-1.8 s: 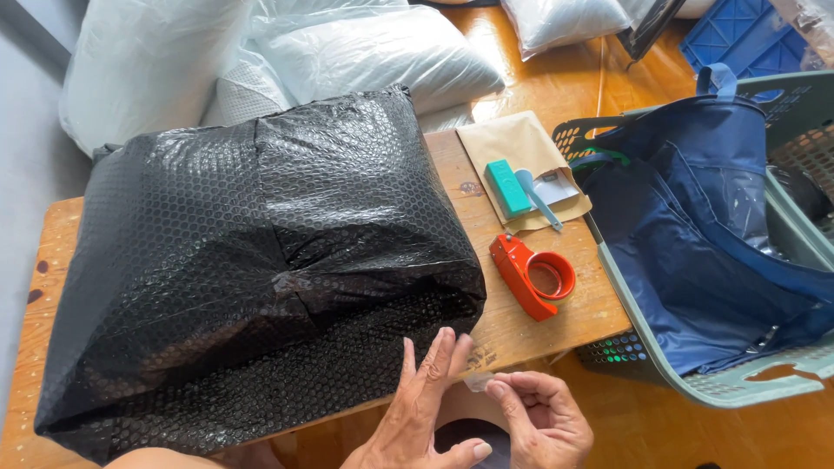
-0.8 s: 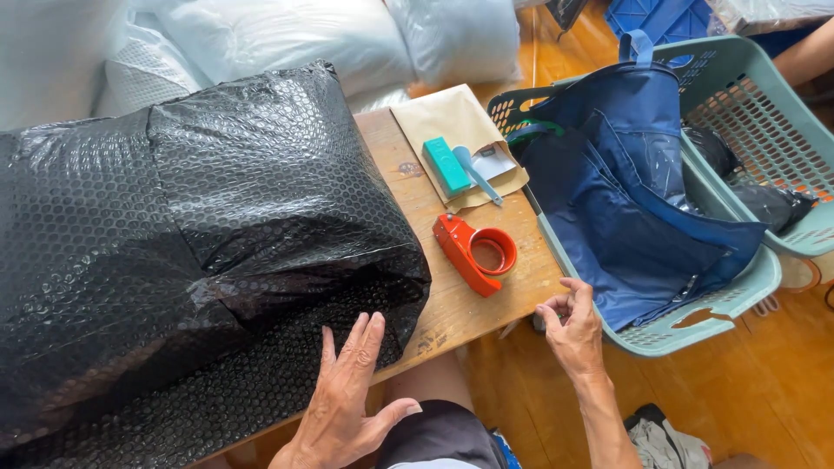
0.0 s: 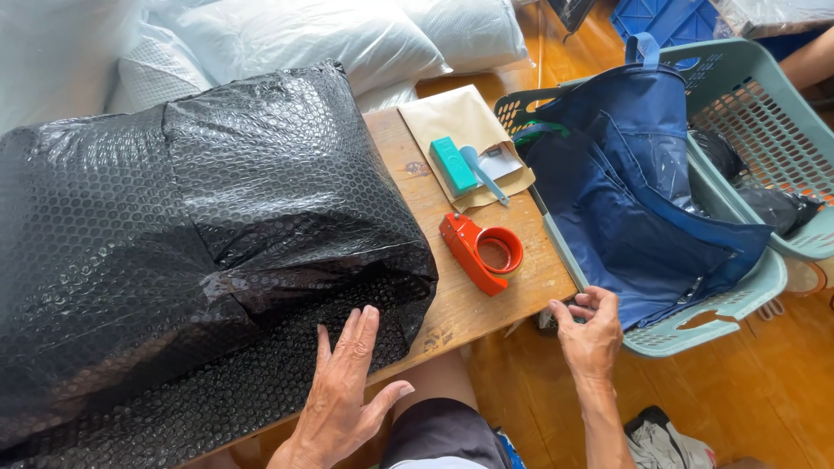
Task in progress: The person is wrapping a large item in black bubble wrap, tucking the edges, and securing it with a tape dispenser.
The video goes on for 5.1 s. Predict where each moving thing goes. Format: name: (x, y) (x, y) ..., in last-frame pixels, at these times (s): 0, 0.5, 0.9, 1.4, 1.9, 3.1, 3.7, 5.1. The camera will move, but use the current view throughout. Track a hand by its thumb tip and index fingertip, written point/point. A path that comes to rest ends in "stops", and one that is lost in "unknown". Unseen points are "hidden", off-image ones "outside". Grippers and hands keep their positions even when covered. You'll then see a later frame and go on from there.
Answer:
red tape dispenser: (480, 251) (477, 240) (470, 342) (419, 399) (414, 412) (425, 418) (426, 418) (455, 392)
left hand: (408, 389)/(373, 314) (410, 378)/(389, 321) (363, 334)/(391, 324) (378, 355)/(366, 332) (377, 360)/(358, 331) (406, 405)/(380, 323) (408, 402)/(372, 320) (413, 424)/(395, 340)
right hand: (552, 305)/(587, 290) (462, 260)/(480, 246) (477, 361)/(470, 338) (433, 423)/(421, 402) (412, 453)/(416, 423) (427, 455)/(419, 418) (425, 457)/(420, 424) (453, 426)/(451, 403)

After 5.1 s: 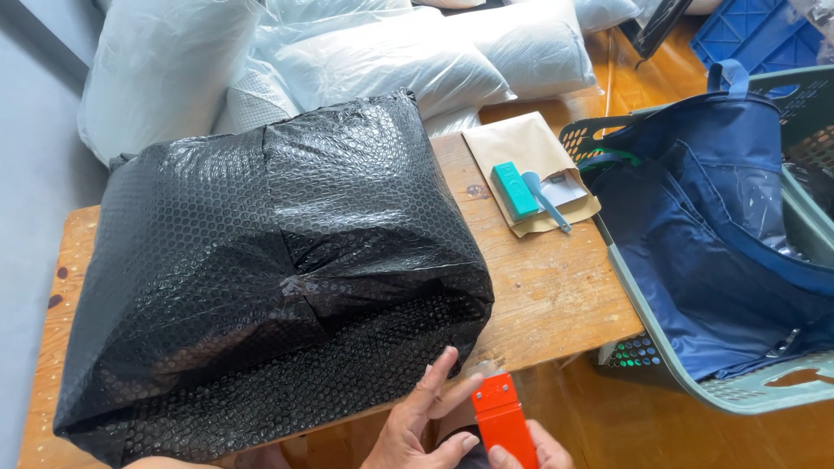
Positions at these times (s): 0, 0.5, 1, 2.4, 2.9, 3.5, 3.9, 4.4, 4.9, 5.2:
red tape dispenser: (504, 419) (526, 269) (524, 277) stops
piece of clear tape: (487, 370) (452, 351) (453, 365) (459, 394) (459, 404) (535, 390) (598, 376) (628, 350) (633, 345) (651, 335)
left hand: (463, 444)/(451, 358) (412, 412)/(422, 331) (446, 443)/(422, 333) (417, 412)/(462, 359) (436, 421)/(436, 333) (412, 377)/(414, 324) (424, 387)/(416, 335) (424, 380)/(422, 338) (428, 381)/(425, 339) (426, 375)/(422, 333)
right hand: (500, 455)/(499, 431) (508, 290)/(529, 279) (473, 369)/(461, 347) (466, 406)/(465, 402) (468, 422)/(470, 423) (546, 398)/(551, 396) (608, 380)/(614, 383) (636, 352)/(636, 356) (641, 346)/(637, 352) (652, 335)/(666, 347)

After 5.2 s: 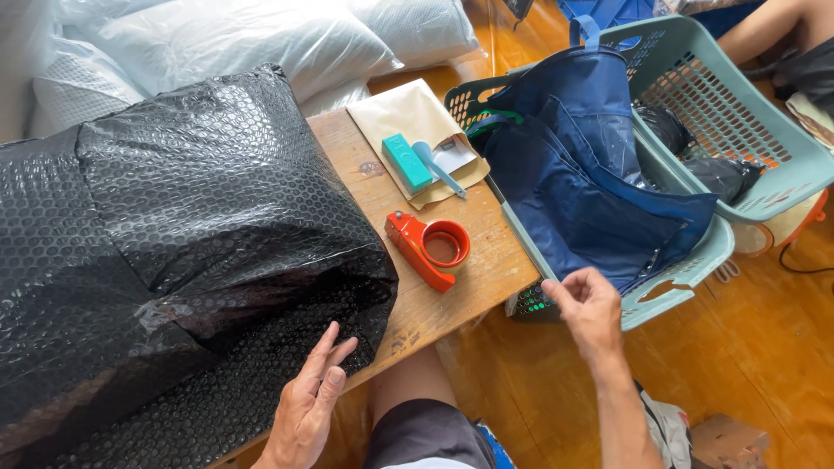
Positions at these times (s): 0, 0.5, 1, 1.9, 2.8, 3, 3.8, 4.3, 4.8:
black bubble-wrapped package: (146, 280) (146, 280) (146, 280) (120, 291) (143, 299) (142, 294) (119, 301) (156, 281) (160, 279)
left hand: (340, 371)/(333, 328) (335, 373)/(331, 330) (336, 373)/(329, 329) (197, 339)/(162, 259) (187, 368)/(201, 329) (200, 353)/(213, 329) (214, 400)/(202, 416) (139, 396)/(106, 427) (163, 419)/(166, 394)
right hand: (547, 284)/(559, 292) (549, 274)/(563, 269) (548, 277)/(571, 231) (269, 281)/(262, 239) (243, 356)/(227, 329) (251, 383)/(244, 352) (221, 424)/(215, 400) (212, 358)/(210, 325) outside

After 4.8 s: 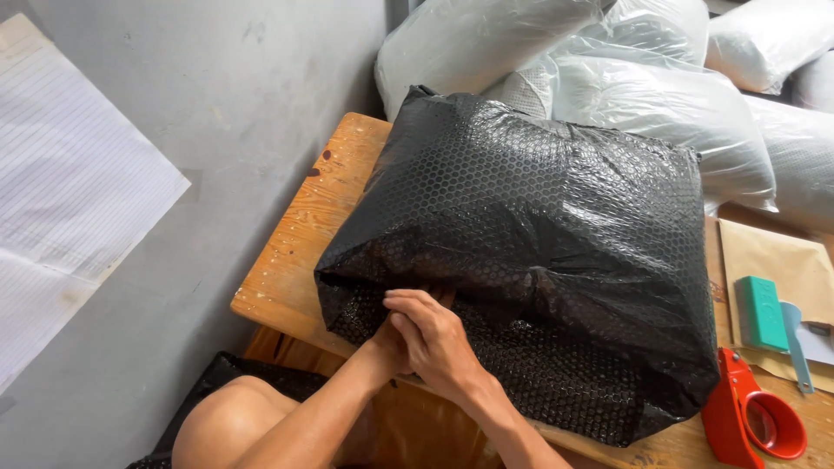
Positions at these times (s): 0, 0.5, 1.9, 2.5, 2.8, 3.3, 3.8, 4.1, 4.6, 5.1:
left hand: (423, 333)/(431, 318) (378, 345)/(363, 329) (345, 329)/(317, 301) (346, 292)/(319, 256) (346, 266)/(332, 251) (335, 269)/(335, 258) (387, 278)/(367, 227) (389, 265)/(410, 241) (561, 335)/(564, 328) (649, 352)/(669, 341)
right hand: (398, 319)/(388, 304) (378, 277)/(380, 278) (375, 279)/(379, 274) (371, 266)/(385, 254) (367, 263)/(389, 254) (415, 306)/(423, 293) (442, 326)/(438, 299) (526, 347)/(539, 331) (649, 404)/(702, 409) (634, 424)/(659, 405)

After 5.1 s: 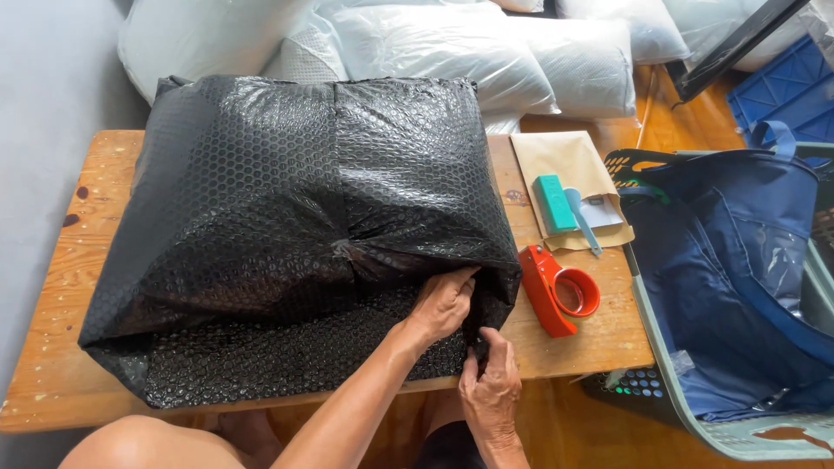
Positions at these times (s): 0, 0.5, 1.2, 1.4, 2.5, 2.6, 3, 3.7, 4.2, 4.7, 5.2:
black bubble-wrapped package: (315, 237) (321, 235) (309, 233) (310, 235) (314, 239) (313, 241) (306, 241) (297, 228) (301, 216) stops
left hand: (464, 286)/(481, 269) (434, 335)/(435, 323) (327, 269)/(335, 274) (333, 271)/(337, 272) (339, 316)/(366, 306) (346, 306)/(362, 300) (339, 286)/(343, 284) (339, 271)/(334, 270) (329, 267)/(330, 259) (329, 247)/(329, 248) (338, 258)/(331, 253)
right hand: (473, 354)/(485, 329) (449, 363)/(467, 341) (360, 375)/(341, 356) (360, 374)/(346, 362) (373, 398)/(346, 378) (371, 396)/(346, 378) (369, 382)/(344, 364) (367, 309)/(342, 297) (346, 247)/(343, 249) (357, 244)/(359, 243) (349, 245)/(356, 248)

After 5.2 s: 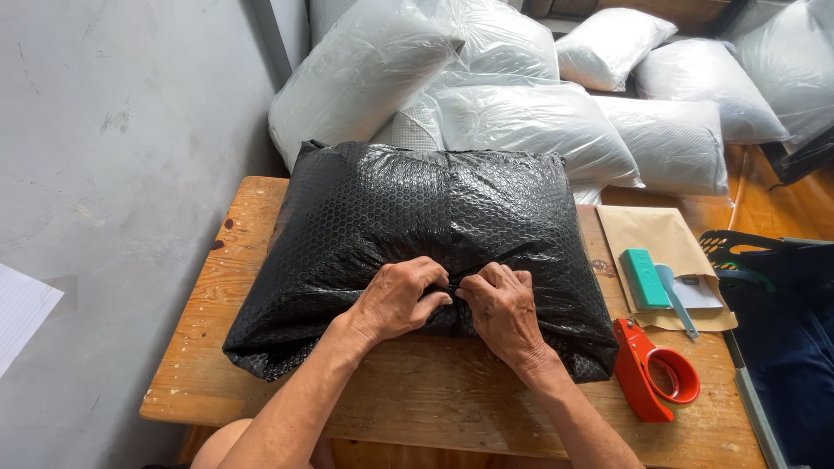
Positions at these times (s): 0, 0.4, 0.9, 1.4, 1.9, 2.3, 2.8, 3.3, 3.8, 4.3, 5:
left hand: (445, 297)/(440, 292) (437, 295)/(430, 293) (434, 290)/(431, 279) (431, 290)/(427, 279) (430, 288)/(429, 280) (432, 290)/(428, 282) (433, 295)/(429, 282) (432, 290)/(428, 280) (430, 291)/(425, 282) stops
right hand: (458, 286)/(463, 290) (458, 286)/(463, 291) (459, 287)/(465, 284) (521, 321)/(522, 308) (592, 365)/(587, 350) (599, 335)/(608, 318) (613, 313)/(618, 314) (558, 385)/(610, 360) (598, 340)/(595, 359) (639, 376)/(642, 373) outside

